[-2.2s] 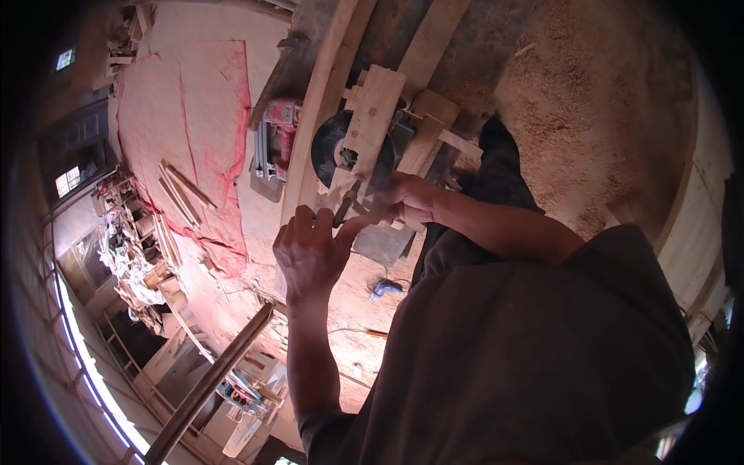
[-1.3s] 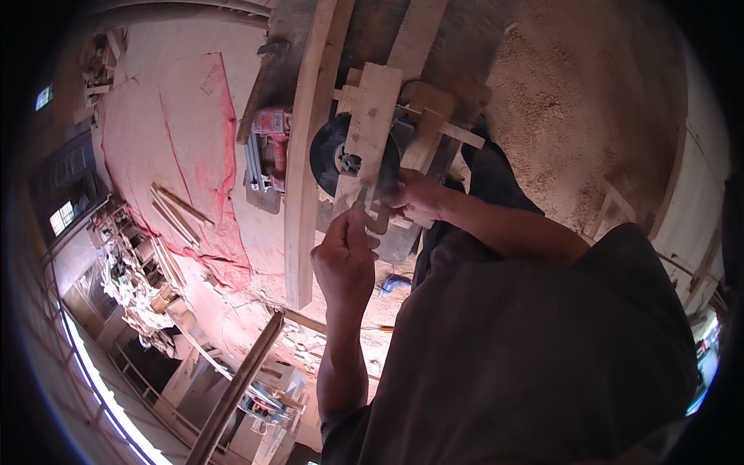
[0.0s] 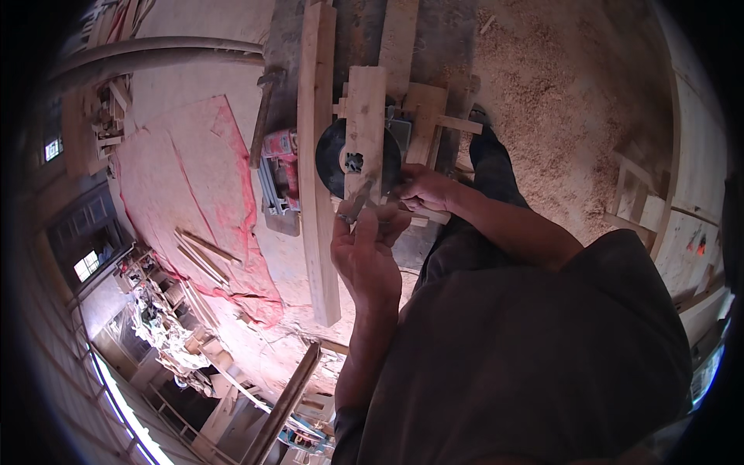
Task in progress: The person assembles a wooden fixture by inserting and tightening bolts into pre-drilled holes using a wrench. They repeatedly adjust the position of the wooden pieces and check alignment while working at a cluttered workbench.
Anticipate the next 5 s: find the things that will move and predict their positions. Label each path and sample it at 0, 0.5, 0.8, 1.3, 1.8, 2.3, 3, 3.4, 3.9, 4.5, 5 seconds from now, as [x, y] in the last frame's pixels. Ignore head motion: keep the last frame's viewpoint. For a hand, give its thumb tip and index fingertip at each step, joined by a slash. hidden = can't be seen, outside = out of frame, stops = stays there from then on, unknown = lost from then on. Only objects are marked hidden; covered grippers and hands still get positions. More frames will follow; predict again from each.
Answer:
left hand: [368, 211]/[355, 196] [387, 225]/[357, 204] [375, 233]/[356, 204] [368, 219]/[351, 196] [385, 238]/[361, 201] [387, 219]/[367, 224] [322, 183]/[343, 194] [338, 191]/[347, 194] [359, 215]/[345, 199] [367, 212]/[361, 193] [377, 201]/[358, 186]
right hand: [397, 196]/[379, 178] [391, 191]/[379, 180] [390, 170]/[386, 186] [391, 193]/[377, 170] [395, 193]/[378, 172] [394, 194]/[378, 172] [392, 193]/[378, 171] [386, 201]/[377, 184] [384, 201]/[379, 187] [387, 170]/[380, 189] [385, 181]/[381, 184]

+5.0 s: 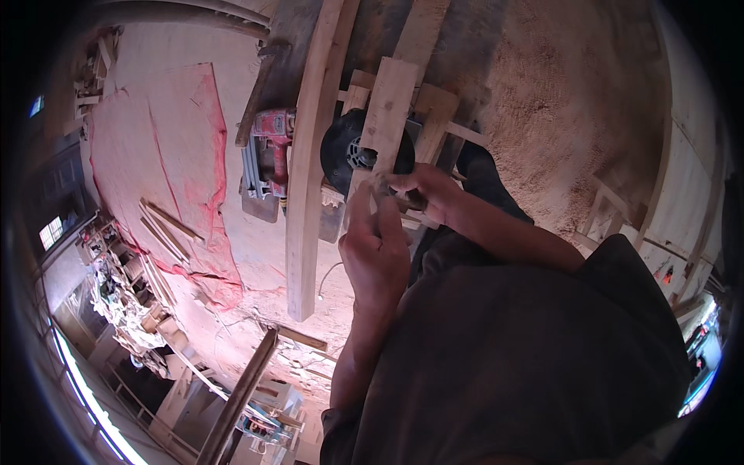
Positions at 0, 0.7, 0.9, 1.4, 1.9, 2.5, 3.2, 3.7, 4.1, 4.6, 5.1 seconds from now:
metal C-clamp: [389, 198] [402, 201] [396, 197] [400, 201] [396, 205] [392, 211] [399, 207] [407, 204] [397, 212] [399, 212] [405, 199]
left hand: [394, 206]/[370, 185] [393, 198]/[377, 203] [375, 195]/[376, 197] [363, 219]/[385, 196] [385, 222]/[375, 192] [403, 219]/[388, 197] [385, 227]/[386, 198] [375, 232]/[399, 214] [414, 215]/[378, 199] [401, 226]/[393, 194] [388, 232]/[402, 204]

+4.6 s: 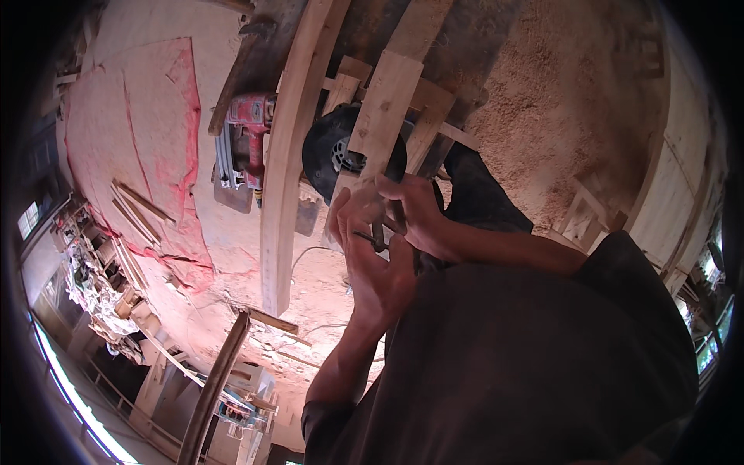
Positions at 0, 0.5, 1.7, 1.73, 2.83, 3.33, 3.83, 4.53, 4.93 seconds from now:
metal C-clamp: [386, 222] [394, 208] [479, 218] [480, 219] [546, 232] [514, 171] [457, 173] [469, 75] [437, 78]
notched wooden board: [374, 137] [374, 137] [367, 162] [368, 163] [383, 154] [390, 160] [431, 139] [406, 140] [380, 162]
left hand: [390, 241]/[385, 208] [375, 247]/[393, 219] [333, 209]/[337, 167] [326, 207]/[338, 167] [375, 208]/[359, 184] [355, 210]/[374, 173] [385, 205]/[374, 161] [381, 215]/[366, 193] [399, 165]/[390, 153]
right hand: [379, 179]/[378, 185] [382, 179]/[379, 183] [475, 202]/[474, 211] [479, 203]/[478, 212] [557, 209]/[550, 209] [519, 143]/[525, 159] [426, 145]/[434, 148] [431, 32]/[434, 38] [402, 78]/[406, 68]

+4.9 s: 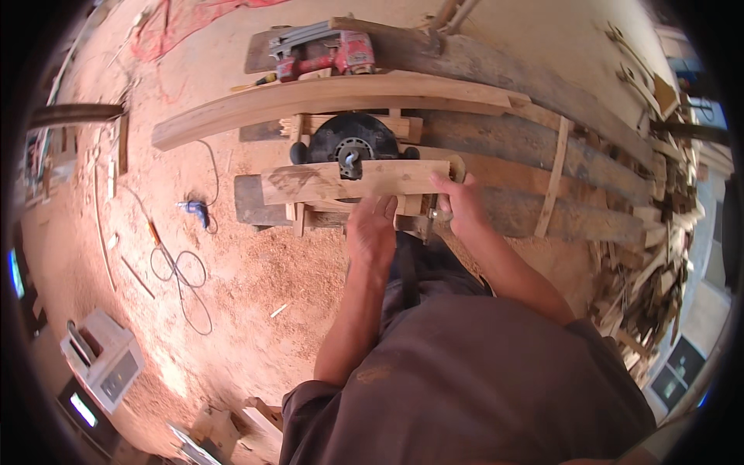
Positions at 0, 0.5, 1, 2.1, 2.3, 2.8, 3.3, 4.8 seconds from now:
metal C-clamp: [443, 200] [447, 200] [455, 202] [495, 198] [495, 191] [465, 185] [453, 188] [417, 189]
left hand: [363, 198]/[367, 186] [383, 184]/[381, 174] [384, 180]/[373, 176] [376, 184]/[360, 182] [375, 181]/[363, 180] [355, 193]/[357, 181] [373, 209]/[367, 203] [405, 189]/[399, 171]
right hand: [433, 175]/[441, 175] [442, 176]/[448, 176] [438, 177]/[444, 178] [478, 177]/[470, 185] [492, 181]/[483, 188] [469, 198]/[458, 187] [465, 197]/[446, 189] [418, 202]/[398, 210]

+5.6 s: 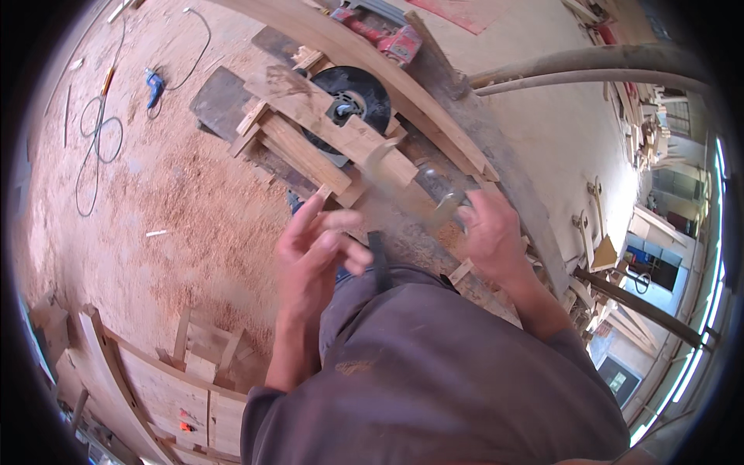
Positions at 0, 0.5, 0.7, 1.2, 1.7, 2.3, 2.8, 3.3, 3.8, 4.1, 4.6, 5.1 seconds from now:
metal C-clamp: [418, 192] [445, 230] [459, 253] [429, 260] [384, 195] [368, 189] [366, 178] [370, 162] [366, 157] [338, 161] [347, 159] [344, 151]
notched wooden board: [335, 128] [335, 128] [335, 128] [335, 128] [335, 128] [335, 128] [335, 128] [335, 128] [335, 128] [335, 128] [321, 131] [319, 133]
left hand: [324, 228]/[322, 191] [287, 220]/[282, 192] [313, 224]/[307, 197] [341, 208]/[369, 195] [341, 174]/[356, 172] [348, 178]/[351, 167] [356, 168]/[360, 161] [358, 159]/[355, 153] [354, 161]/[353, 153] [344, 163]/[345, 154] [338, 162]/[349, 148] [346, 151]/[350, 142]
right hand: [457, 217]/[463, 217] [501, 249]/[500, 249] [506, 250]/[506, 250] [482, 249]/[485, 246] [414, 178]/[418, 172] [383, 175]/[379, 160] [385, 173]/[372, 160] [391, 151]/[372, 139] [401, 167]/[394, 142] [403, 159]/[397, 136] [393, 164]/[387, 148] [396, 158]/[391, 145]

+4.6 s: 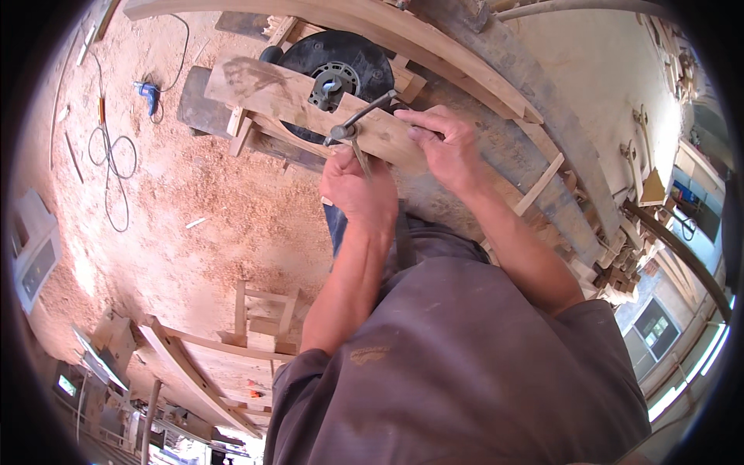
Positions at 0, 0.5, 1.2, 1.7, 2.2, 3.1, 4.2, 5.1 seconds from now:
metal C-clamp: [353, 139] [347, 132] [349, 130] [367, 129] [374, 141] stops
left hand: [343, 147]/[353, 126] [348, 135]/[353, 118] [350, 129]/[355, 115] [355, 127]/[359, 132] [364, 126]/[367, 134] stops
right hand: [411, 133]/[400, 116] [413, 128]/[403, 113] [416, 124]/[410, 101] [382, 121]/[337, 81] [390, 145]/[342, 140] [393, 133]/[374, 122] [369, 122]/[357, 99] [358, 129]/[344, 88]

